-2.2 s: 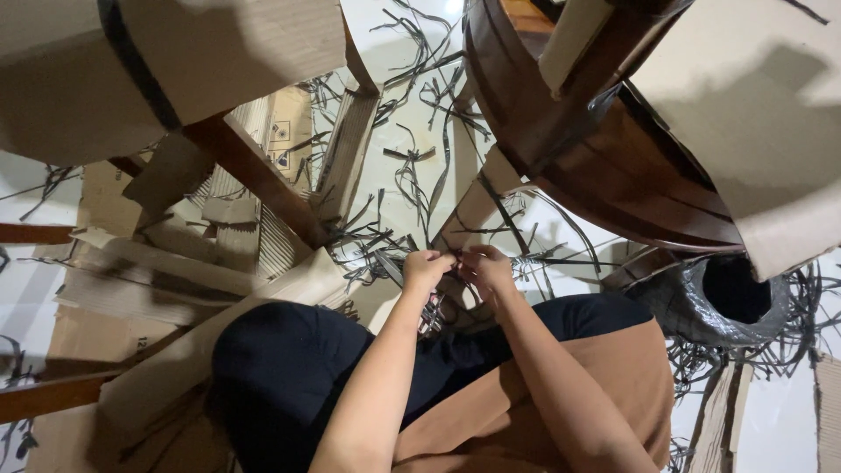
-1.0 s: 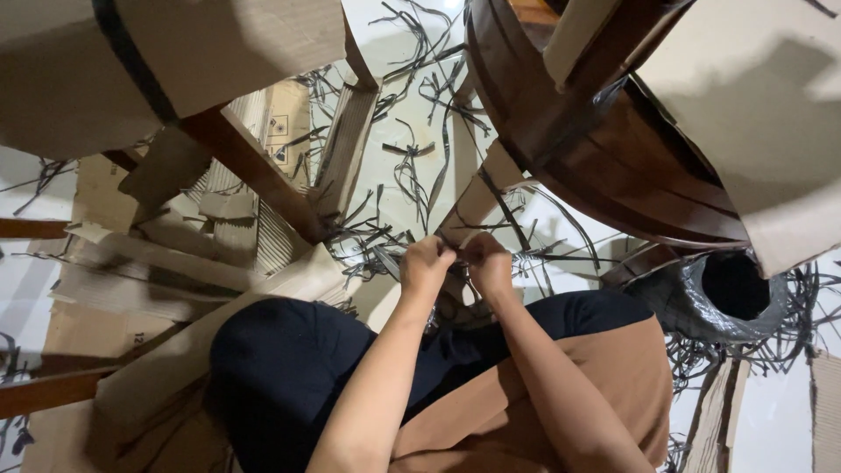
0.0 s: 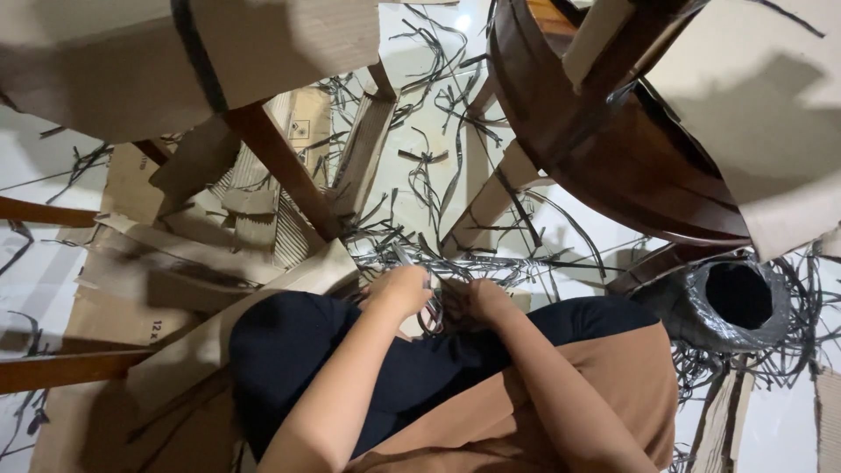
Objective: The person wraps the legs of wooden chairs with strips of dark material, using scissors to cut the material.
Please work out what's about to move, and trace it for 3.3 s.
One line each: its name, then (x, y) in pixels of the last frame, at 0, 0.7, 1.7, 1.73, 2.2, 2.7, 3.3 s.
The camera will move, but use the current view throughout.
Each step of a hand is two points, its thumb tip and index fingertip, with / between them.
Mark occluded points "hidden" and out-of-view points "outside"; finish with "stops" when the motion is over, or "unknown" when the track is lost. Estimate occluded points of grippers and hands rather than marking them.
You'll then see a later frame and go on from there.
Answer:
round wooden chair with cardboard-covered seat: (654, 112) (654, 112) (721, 125) (733, 122) (782, 111) (782, 105) outside
left hand: (427, 297)/(421, 290) (464, 262)/(460, 232) (519, 285)/(519, 240) (522, 288)/(523, 241) (557, 309)/(558, 255) (542, 303)/(552, 259) (578, 138)/(567, 100)
right hand: (466, 300)/(473, 301) (486, 253)/(504, 232) (499, 258)/(511, 251) (504, 256)/(516, 247) (542, 253)/(549, 269) (548, 254)/(568, 250) (752, 217)/(840, 196)

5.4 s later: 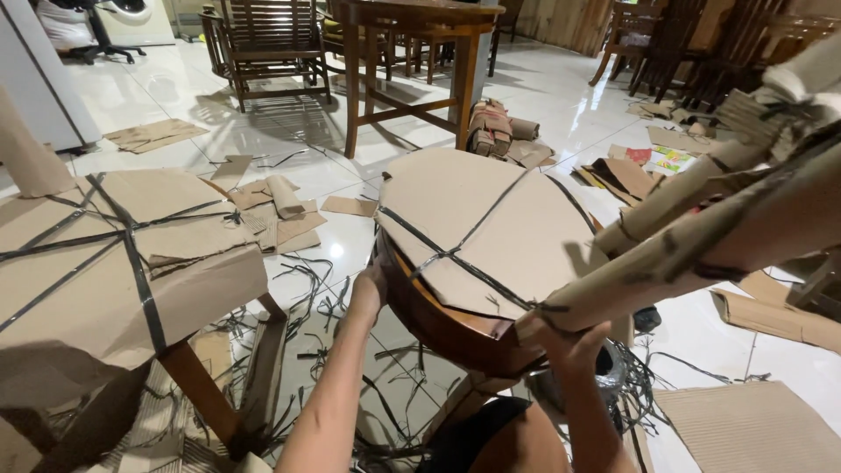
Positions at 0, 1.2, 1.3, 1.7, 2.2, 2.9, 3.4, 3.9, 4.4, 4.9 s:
round wooden chair with cardboard-covered seat: (486, 263) (409, 264) (408, 263) (409, 248) (409, 245) (400, 287) stops
black plastic tying strip: hidden hidden hidden hidden hidden hidden hidden hidden (354, 463) (341, 440)
left hand: (380, 264)/(386, 265) (326, 308)/(329, 308) (335, 316)/(327, 307) (348, 308)/(355, 315) (371, 335)/(381, 339) outside outside/(299, 472) (292, 472)/(292, 469) (265, 466)/(276, 460) (325, 440)/(330, 442)
right hand: (523, 315)/(552, 304) (458, 270)/(482, 268) (462, 263)/(484, 264) (482, 233)/(504, 226) (487, 260)/(517, 245) (377, 471)/(373, 460) (364, 464)/(364, 463) (373, 440)/(378, 426) outside (350, 438)/(346, 443)

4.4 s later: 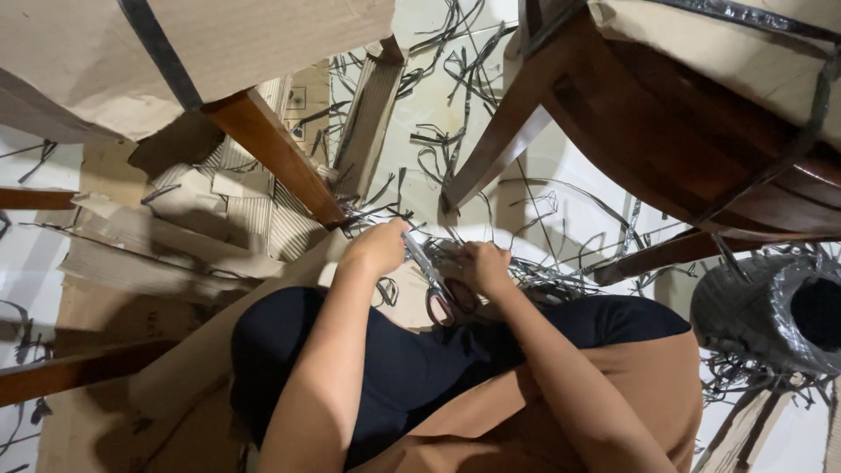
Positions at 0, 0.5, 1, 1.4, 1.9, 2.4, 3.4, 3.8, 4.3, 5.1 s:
long folded cardboard piece: (230, 319) (230, 319) (230, 319) (230, 319) (230, 319) (230, 319) (361, 269) (422, 269) (583, 266) (525, 197)
black plastic tying strip: (470, 250) (486, 251) (448, 227) (456, 216) (510, 207) (442, 236) (442, 216) (486, 260) (546, 259) (538, 228)
left hand: (394, 238)/(403, 231) (473, 250)/(474, 249) (410, 180)/(417, 183) (438, 194)/(441, 191) (436, 258)/(439, 266) (359, 245)/(360, 243) (399, 262)/(399, 232) (423, 243)/(420, 232) (497, 201)/(513, 214) (507, 203)/(490, 162)
right hand: (458, 264)/(460, 260) (494, 250)/(488, 252) (480, 283)/(478, 294) (490, 238)/(481, 224) (506, 233)/(500, 232) (441, 243)/(456, 263) (447, 241)/(452, 232) (472, 272)/(484, 238) (502, 253)/(532, 226) (508, 224)/(532, 214)

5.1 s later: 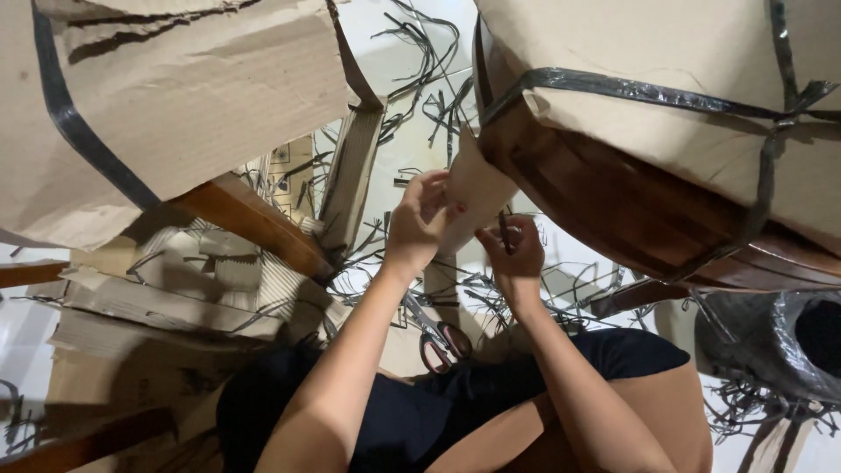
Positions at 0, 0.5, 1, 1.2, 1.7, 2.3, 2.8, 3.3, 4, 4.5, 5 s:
long folded cardboard piece: (470, 200) (477, 200) (506, 234) (500, 244) (497, 241) (497, 241) (497, 241) (504, 252) (526, 261) stops
black plastic tying strip: (505, 231) (490, 237) (519, 258) (528, 260) (583, 261) (477, 196) (473, 206) (486, 232) (497, 270) (483, 263) (498, 251)
left hand: (468, 209)/(450, 173) (486, 218)/(480, 190) (499, 254)/(499, 228) (459, 266)/(462, 231) (420, 289)/(422, 266) (471, 205)/(476, 179) (452, 236)/(458, 243) (476, 263)/(482, 262) (518, 268)/(520, 273) (503, 253)/(505, 255) (487, 263)/(485, 228)
right hand: (476, 230)/(500, 219) (475, 231)/(477, 215) (505, 255)/(510, 248) (509, 261)/(516, 245) (580, 246)/(573, 249) (554, 191)/(551, 190) (564, 238)/(568, 234) (510, 247)/(520, 243) (496, 294)/(491, 283) (516, 266)/(508, 275) (525, 266)/(504, 254)

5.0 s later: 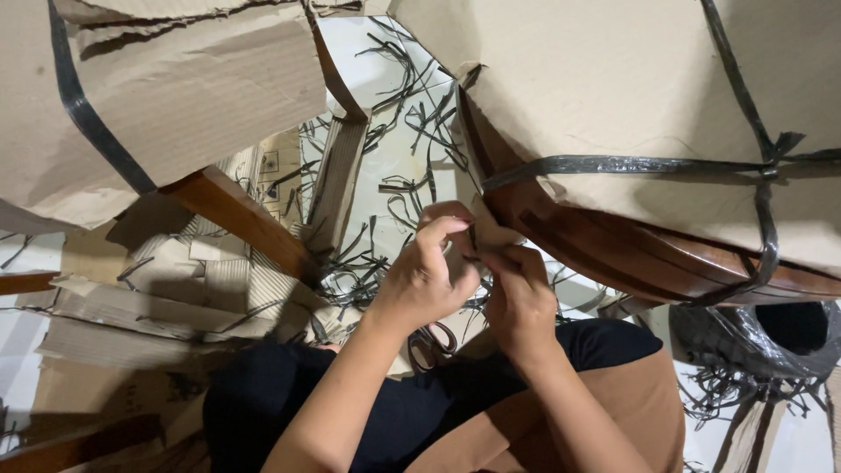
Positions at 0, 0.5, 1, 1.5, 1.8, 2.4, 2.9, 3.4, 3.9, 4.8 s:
left hand: (465, 259)/(461, 225) (472, 253)/(474, 253) (446, 236)/(443, 243) (452, 229)/(444, 235) (448, 221)/(437, 231) (474, 248)/(479, 253) (490, 257)/(486, 266) (481, 254)/(472, 250) (475, 265)/(467, 259) (478, 268)/(443, 218)
right hand: (500, 260)/(480, 249) (494, 265)/(475, 261) (483, 273)/(473, 261) (471, 296)/(465, 297) (511, 281)/(502, 286) (503, 267)/(495, 277) (483, 268)/(472, 265) (490, 257)/(488, 257) (491, 257)/(482, 252) (491, 264)/(488, 258)

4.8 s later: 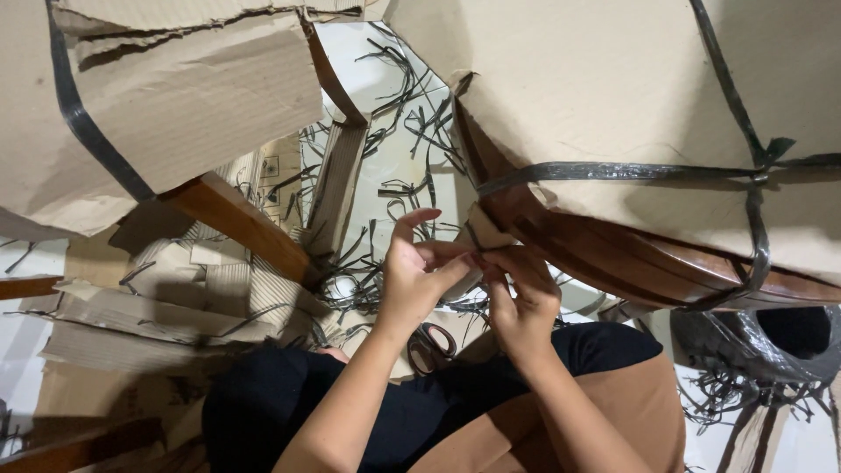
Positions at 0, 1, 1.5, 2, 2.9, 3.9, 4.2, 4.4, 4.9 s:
black plastic tying strip: hidden hidden hidden (376, 297) (447, 300) (540, 277) (516, 249) (453, 224) (501, 272)
left hand: (477, 265)/(442, 216) (461, 233)/(461, 227) (345, 315)/(349, 302) (355, 294)/(361, 284) (422, 290)/(424, 305) (436, 256)/(429, 231) (442, 234)/(444, 192) (447, 235)/(459, 220) (411, 284)/(418, 299)
right hand: (490, 260)/(487, 255) (480, 272)/(482, 276) (422, 319)/(420, 312) (393, 313)/(390, 303) (492, 284)/(495, 296) (541, 252)/(546, 257) (503, 236)/(510, 240) (498, 240)/(506, 242) (502, 274)/(500, 269)

